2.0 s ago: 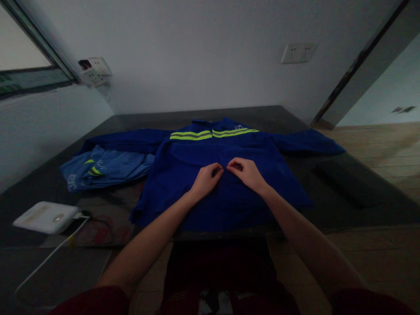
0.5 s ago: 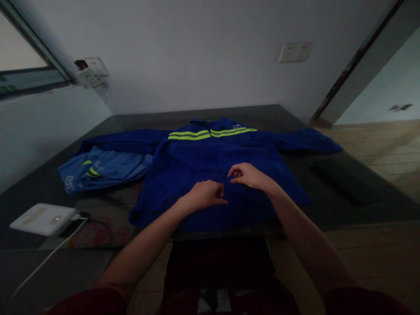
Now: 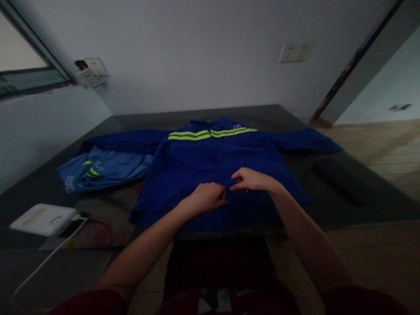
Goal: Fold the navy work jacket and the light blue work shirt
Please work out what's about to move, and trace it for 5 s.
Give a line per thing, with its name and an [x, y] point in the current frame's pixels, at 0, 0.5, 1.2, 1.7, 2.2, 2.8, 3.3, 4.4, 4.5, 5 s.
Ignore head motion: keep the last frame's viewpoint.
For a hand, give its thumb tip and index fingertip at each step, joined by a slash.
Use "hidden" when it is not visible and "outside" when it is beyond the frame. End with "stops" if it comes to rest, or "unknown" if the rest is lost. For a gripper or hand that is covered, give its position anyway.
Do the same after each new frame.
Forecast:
left hand: [226, 203]/[223, 199] [228, 181]/[222, 185] [226, 175]/[224, 180] [222, 172]/[221, 175] [221, 173]/[219, 176] [222, 175]/[220, 178] [219, 175]/[223, 177] [223, 171]/[217, 181] [223, 173]/[216, 182] [221, 170]/[216, 178]
right hand: [229, 191]/[240, 187] [225, 171]/[227, 171] [227, 172]/[226, 170] [228, 172]/[224, 172] [229, 172]/[223, 171] [227, 164]/[229, 176] [223, 175]/[228, 175] [225, 175]/[228, 177] [225, 175]/[227, 177] [223, 172]/[226, 175]

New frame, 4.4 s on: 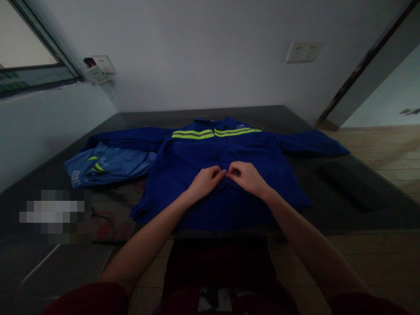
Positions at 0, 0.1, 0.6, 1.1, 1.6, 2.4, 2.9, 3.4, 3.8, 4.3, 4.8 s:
left hand: [226, 171]/[219, 181] [226, 173]/[219, 182] [224, 170]/[219, 178] [227, 171]/[221, 179] [229, 173]/[222, 178] [226, 175]/[219, 178] [225, 171]/[220, 179] [225, 171]/[224, 174] stops

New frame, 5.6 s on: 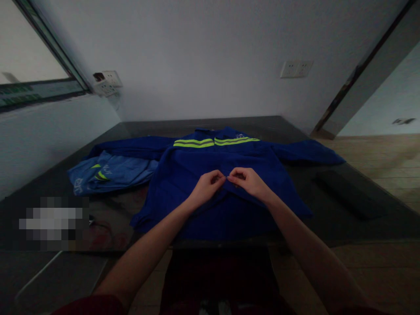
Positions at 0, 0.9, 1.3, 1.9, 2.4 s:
left hand: [227, 178]/[224, 184] [227, 179]/[224, 184] [227, 179]/[225, 185] [235, 192]/[232, 193] [178, 203]/[181, 198]
right hand: [225, 179]/[230, 182] [225, 179]/[230, 183] [225, 179]/[230, 183] [226, 174]/[230, 181] [277, 188]/[276, 189]

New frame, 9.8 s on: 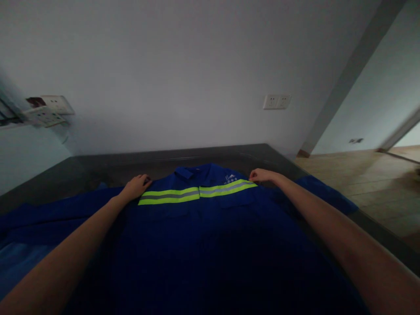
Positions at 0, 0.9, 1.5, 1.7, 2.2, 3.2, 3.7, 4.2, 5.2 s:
navy work jacket with reflective stripes: [207, 249] [210, 255] [206, 252] [205, 244] [205, 243] [204, 234] [203, 236] [203, 238] [202, 234]
left hand: [152, 182]/[149, 181] [138, 180]/[137, 177] [150, 178]/[149, 179] [163, 176]/[160, 179] [153, 175]/[153, 170] [184, 167]/[183, 166] [182, 165]/[181, 167] [177, 169]/[178, 165] [198, 179]/[204, 175]
right hand: [250, 180]/[251, 181] [256, 176]/[256, 177] [240, 169]/[242, 173] [236, 170]/[237, 173] [241, 167]/[239, 163] [217, 161]/[215, 159] [215, 160]/[216, 159] [217, 164]/[213, 160] [211, 174]/[205, 175]

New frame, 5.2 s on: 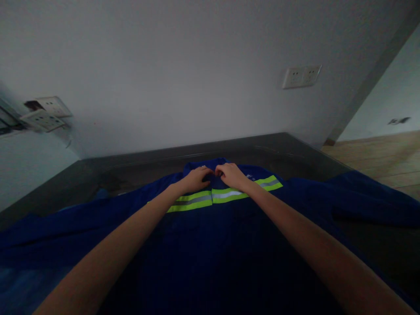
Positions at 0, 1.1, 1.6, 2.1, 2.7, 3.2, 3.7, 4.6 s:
navy work jacket with reflective stripes: [215, 251] [216, 255] [216, 255] [217, 254] [219, 251] [223, 249] stops
left hand: [208, 181]/[214, 176] [205, 203]/[212, 195] [213, 204]/[221, 193] [181, 174]/[187, 165] [174, 174]/[175, 174] [173, 175]/[172, 177] [167, 172]/[169, 169] [195, 177]/[188, 167]
right hand: [222, 175]/[215, 176] [214, 186]/[215, 186] [219, 181]/[220, 182] [212, 183]/[209, 180] [203, 182]/[202, 182] [186, 167]/[188, 160] [187, 167]/[184, 166] [226, 169]/[226, 162]

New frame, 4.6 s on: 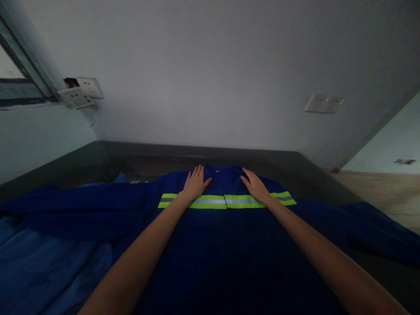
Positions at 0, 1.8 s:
left hand: [210, 179]/[204, 168] [206, 169]/[204, 166]

